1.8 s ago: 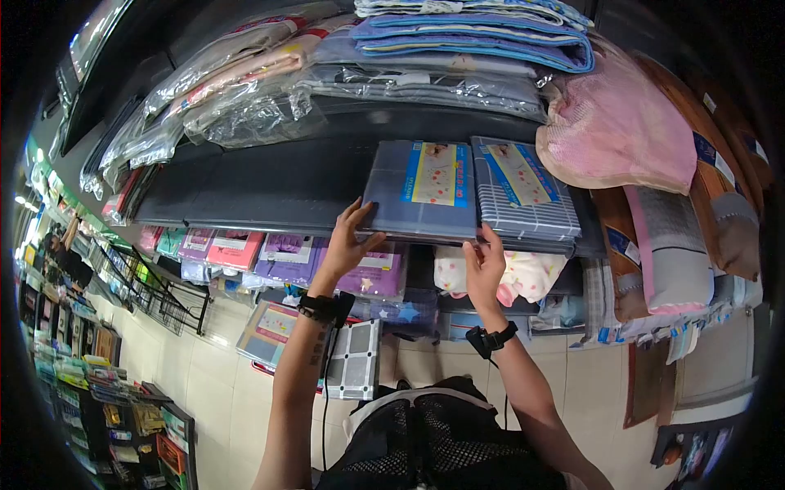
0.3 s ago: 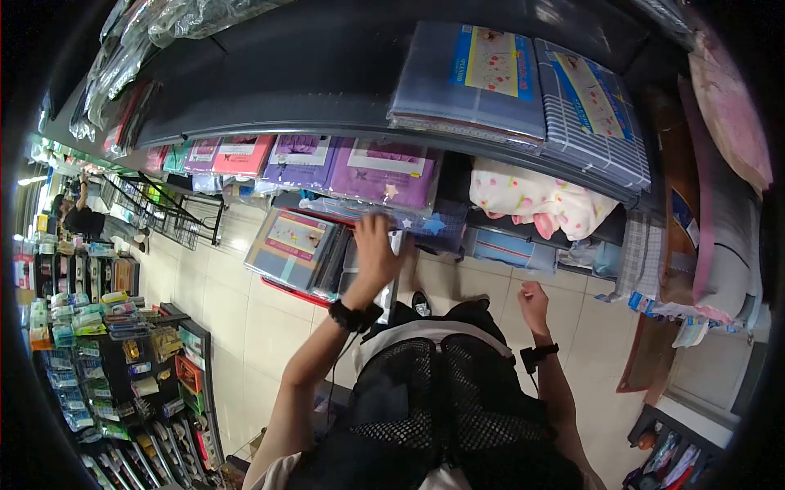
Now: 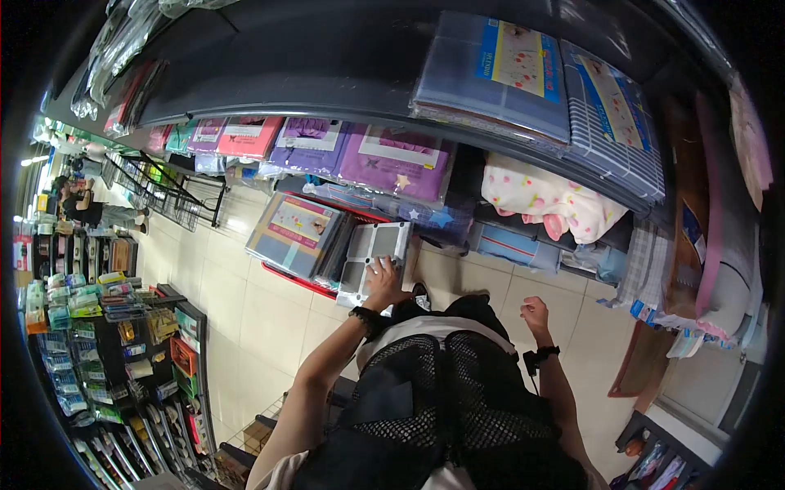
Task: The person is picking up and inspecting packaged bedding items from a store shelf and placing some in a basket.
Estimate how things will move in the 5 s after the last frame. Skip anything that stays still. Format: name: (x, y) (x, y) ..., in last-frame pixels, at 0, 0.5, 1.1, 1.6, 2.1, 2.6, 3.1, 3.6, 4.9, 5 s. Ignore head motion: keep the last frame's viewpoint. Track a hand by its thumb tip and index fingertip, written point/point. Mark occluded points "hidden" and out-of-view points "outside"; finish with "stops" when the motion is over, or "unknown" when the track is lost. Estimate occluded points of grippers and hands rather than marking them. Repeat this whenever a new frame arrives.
gray and white checked bedding pack: (374, 260) (369, 250) (360, 269) (408, 257) (452, 171) (309, 88) (357, 60) (367, 60) stops
left hand: (409, 297)/(388, 258) (374, 274)/(368, 259) (300, 292)/(307, 260) (315, 276)/(291, 254) (479, 311)/(377, 263) (238, 162)/(233, 140) (293, 73)/(289, 60) (327, 103)/(324, 60) (387, 179)/(378, 153) (350, 238)/(341, 242)
right hand: (522, 305)/(525, 300) (514, 293)/(516, 288) (439, 254)/(434, 201) (494, 265)/(487, 226) (557, 216)/(552, 173) (529, 228)/(517, 205) (518, 248)/(515, 239) (508, 258)/(504, 252) (496, 365)/(498, 355) (490, 369)/(490, 363)

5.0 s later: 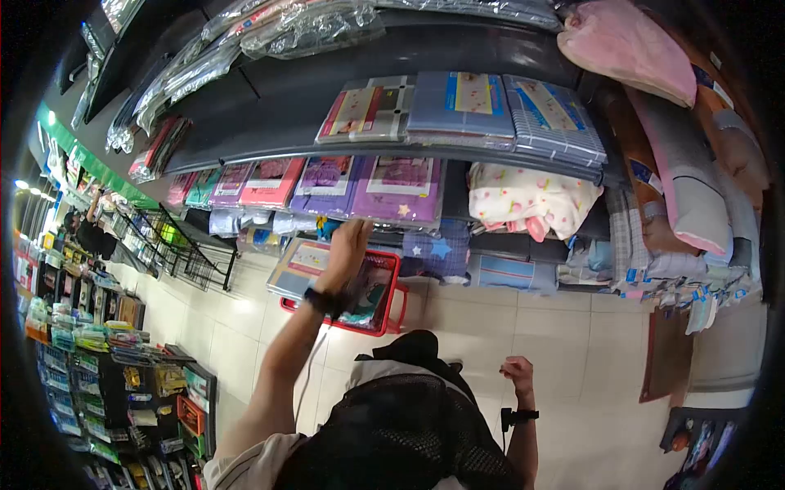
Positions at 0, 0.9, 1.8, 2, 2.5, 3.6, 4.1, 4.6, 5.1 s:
blue-gray bedding pack with tan and aqua bands: (303, 268) (309, 271) (308, 256) (322, 275) (298, 268) (355, 108) (370, 104) stops
left hand: (370, 225)/(363, 232) (267, 284)/(257, 280) (267, 277)/(261, 261) (265, 288)/(262, 270) (257, 280)/(256, 266) (292, 125)/(296, 118) (322, 130)/(318, 109) (330, 135)/(325, 115) (338, 130)/(335, 102)
right hand: (507, 364)/(506, 359) (390, 314)/(387, 310) (354, 289)/(360, 277) (335, 278)/(341, 261) (320, 252)/(316, 233) (413, 299)/(430, 284) (426, 327)/(443, 322) (428, 336)/(442, 332) (431, 339)/(443, 336)

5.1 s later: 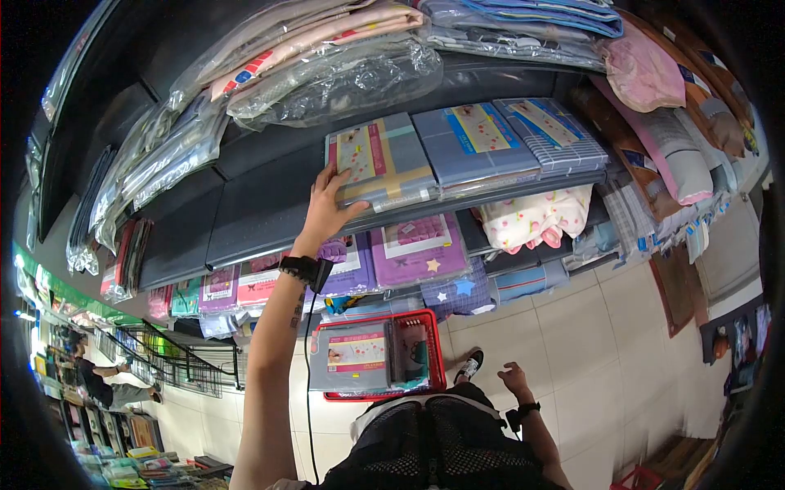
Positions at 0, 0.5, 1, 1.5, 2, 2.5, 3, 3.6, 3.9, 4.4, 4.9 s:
blue-gray bedding pack with tan and aqua bands: (378, 163) (366, 160) (341, 182) (373, 162) stops
gray bedding pack with orange print: (353, 355) (353, 355) (353, 355) (353, 355) (353, 355) (353, 355) (354, 357) (358, 360) (360, 357) (429, 419) (396, 456)
left hand: (365, 205)/(349, 172) (349, 199)/(344, 176) (326, 237)/(320, 215) (362, 207)/(360, 189) (367, 218)/(363, 196) (364, 218)/(358, 194) (320, 371)/(302, 368) (317, 381)/(315, 382) (321, 402)/(308, 398) (360, 456)/(347, 445) (336, 487)/(340, 474)
right hand: (497, 374)/(506, 366) (497, 377)/(504, 369) (496, 376)/(503, 369) (492, 373)/(499, 367) (496, 376)/(502, 370) (491, 375)/(498, 367) (494, 399)/(497, 393) (494, 410)/(499, 402) (474, 405)/(478, 395) (446, 429)/(449, 415) (441, 454)/(443, 449)

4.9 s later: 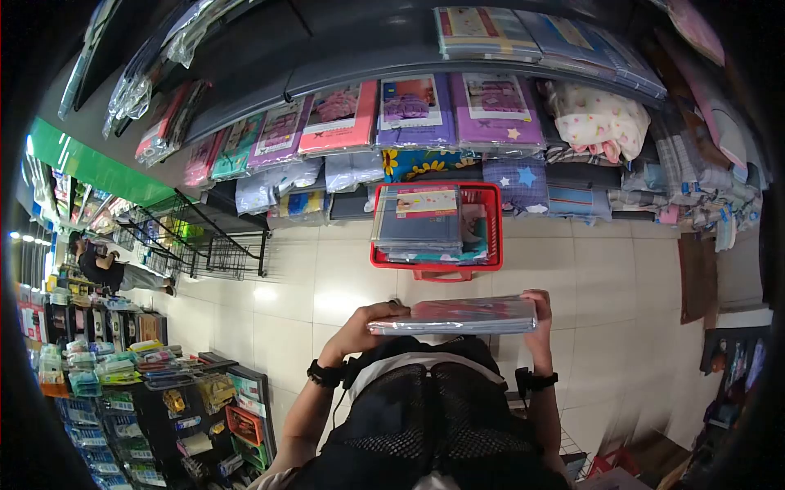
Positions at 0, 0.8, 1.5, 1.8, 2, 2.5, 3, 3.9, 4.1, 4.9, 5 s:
gray bedding pack with orange print: (456, 317) (314, 254) (334, 78) (371, 41) (390, 34) (391, 40) (401, 45) stops
slate blue bedding pack with thin stripes: (420, 217) (420, 217) (420, 217) (420, 217) (420, 217) (428, 221) (424, 217) (415, 188) (396, 161) (353, 128) (342, 108)
left hand: (399, 334)/(409, 314) (278, 295)/(283, 279) (285, 120)/(298, 123) (329, 52)/(339, 61) (353, 37)/(361, 49) (354, 57)/(337, 44) (365, 66)/(368, 43) (360, 62)/(356, 38) (352, 90)/(346, 57) (306, 93)/(304, 80) (294, 73)/(295, 72)
right hand: (519, 305)/(525, 296) (309, 227)/(309, 199) (435, 237)/(443, 227) (429, 247)/(438, 242) (417, 241)/(429, 238) (404, 245)/(418, 254) (415, 242)/(419, 247) (403, 217)/(418, 207) (385, 205)/(393, 195) (388, 169)/(413, 156) (382, 161)/(407, 146)

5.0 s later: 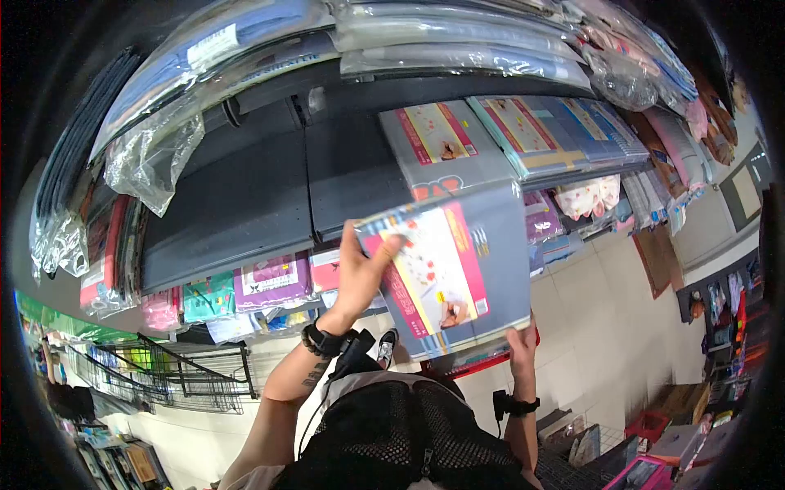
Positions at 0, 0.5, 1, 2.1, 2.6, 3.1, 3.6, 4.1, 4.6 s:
slate blue bedding pack with thin stripes: (446, 272) (443, 190) (447, 150) (452, 146) stops
plain light gray bedding pack: (453, 334) (453, 334) (453, 334) (461, 328) (463, 325) (494, 312) (499, 311) (499, 311) (514, 309)
left hand: (401, 238)/(384, 228) (368, 170)/(364, 159) (432, 216)/(414, 154) (446, 197)/(427, 159) (442, 193)/(414, 156) (431, 191)/(409, 161) (433, 214)/(419, 186) (474, 338)/(491, 318) (463, 339)/(469, 302)
right hand: (509, 328)/(521, 302) (481, 247)/(478, 233) (461, 209)/(459, 201) (463, 353)/(481, 351) (470, 342)/(474, 342) (530, 337)/(523, 327) (539, 332)/(528, 327) (518, 339)/(508, 329) (521, 329)/(526, 304)

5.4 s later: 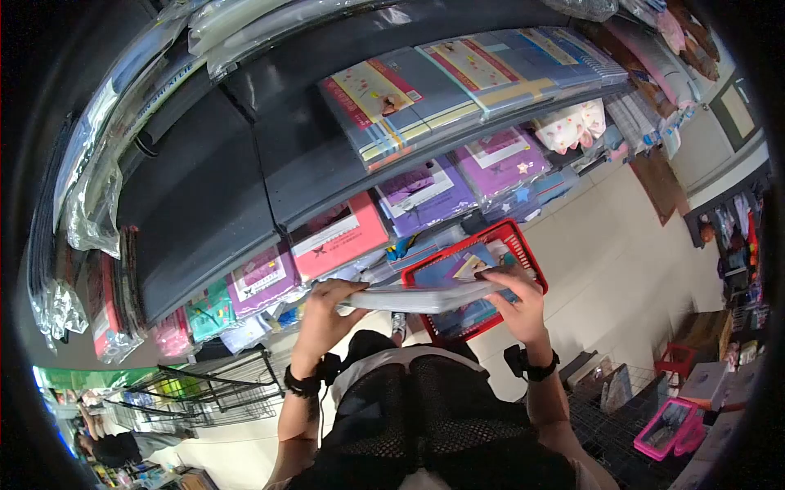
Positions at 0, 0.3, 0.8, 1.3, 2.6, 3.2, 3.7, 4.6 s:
plain light gray bedding pack: (423, 298) (435, 288) (444, 279) (401, 241) (295, 153) (298, 153) stops
left hand: (365, 309)/(363, 286) (386, 332)/(399, 301) (390, 347)/(394, 311) (329, 328)/(322, 292) (265, 190)/(233, 185) (271, 192)/(248, 180) (272, 195)/(251, 183) (249, 189)/(245, 186)
right hand: (490, 294)/(489, 275) (466, 300)/(452, 289) (450, 321)/(432, 300) (505, 301)/(498, 301) (477, 304)/(481, 298) (470, 319)/(478, 311) (472, 312)/(475, 311) (489, 296)/(510, 281)

